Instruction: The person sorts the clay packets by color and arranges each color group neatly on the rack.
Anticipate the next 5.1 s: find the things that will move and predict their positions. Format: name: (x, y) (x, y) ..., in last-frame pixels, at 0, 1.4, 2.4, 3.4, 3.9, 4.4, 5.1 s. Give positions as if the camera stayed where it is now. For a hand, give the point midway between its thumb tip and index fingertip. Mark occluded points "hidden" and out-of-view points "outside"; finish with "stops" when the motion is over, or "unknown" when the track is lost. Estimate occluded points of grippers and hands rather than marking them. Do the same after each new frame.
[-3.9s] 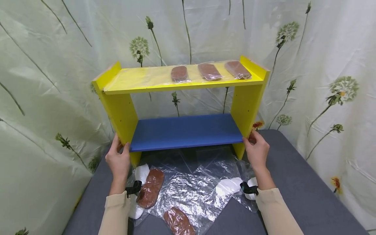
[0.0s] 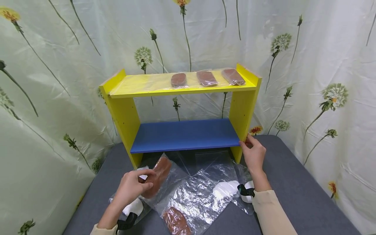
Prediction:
brown clay in clear bag: (157, 177) (161, 150) (162, 104) (153, 59) (154, 73) (155, 81) (156, 81)
left hand: (151, 182) (152, 159) (149, 115) (146, 63) (148, 71) (151, 81) (153, 84)

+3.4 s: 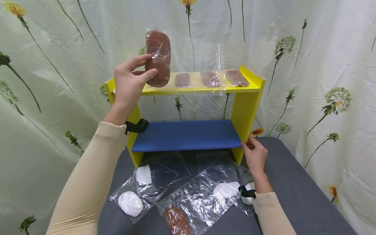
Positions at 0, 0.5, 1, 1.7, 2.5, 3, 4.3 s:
brown clay in clear bag: (159, 58) (159, 72) (160, 80) stops
left hand: (152, 62) (153, 70) (156, 80) (157, 83) (156, 79) (160, 108) (176, 220)

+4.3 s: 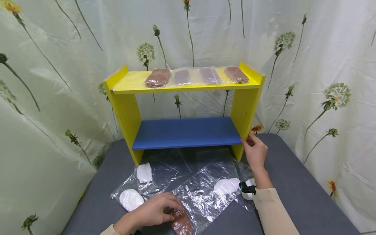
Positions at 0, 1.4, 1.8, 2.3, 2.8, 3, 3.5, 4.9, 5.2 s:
brown clay in clear bag: (181, 221) (181, 211) (180, 196) (177, 177) (171, 162) (169, 154) (164, 117) (122, 56) (128, 64)
left hand: (177, 217) (179, 214) (177, 200) (172, 180) (166, 166) (164, 157) (157, 119) (116, 55) (119, 57)

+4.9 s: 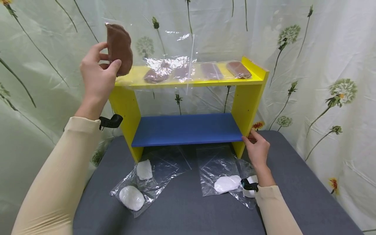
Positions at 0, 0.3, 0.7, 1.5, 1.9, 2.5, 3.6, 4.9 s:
brown clay in clear bag: (119, 50) (126, 58) (130, 69) (132, 72) stops
left hand: (112, 49) (117, 51) (119, 61) (121, 69) (105, 60) (104, 98) (125, 129) (127, 133)
right hand: (244, 133) (244, 133) (244, 132) (244, 133) (244, 133) (245, 147) (225, 188) (225, 182)

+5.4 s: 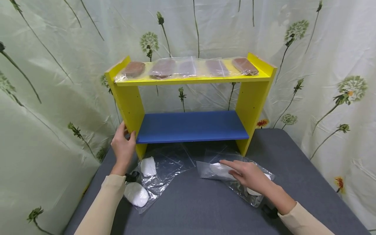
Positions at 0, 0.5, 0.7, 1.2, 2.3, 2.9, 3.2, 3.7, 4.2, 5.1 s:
white clay in clear bag: (223, 170) (221, 165) (220, 160) (217, 144) (226, 120) (232, 124) stops
right hand: (224, 170) (223, 166) (222, 162) (220, 150) (226, 123) (228, 129) (227, 132) (230, 133) (235, 138) (249, 167)

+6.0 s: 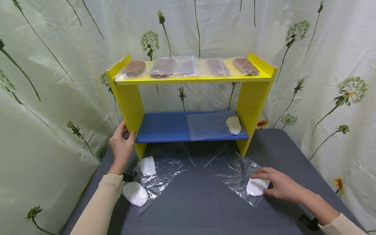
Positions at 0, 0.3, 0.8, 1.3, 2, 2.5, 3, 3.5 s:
white clay in clear bag: (257, 185) (257, 185) (256, 184) (254, 184) (242, 174) (239, 169) (235, 166) (229, 160)
right hand: (257, 186) (257, 190) (257, 188) (254, 184) (246, 177) (240, 167) (236, 165) (230, 160)

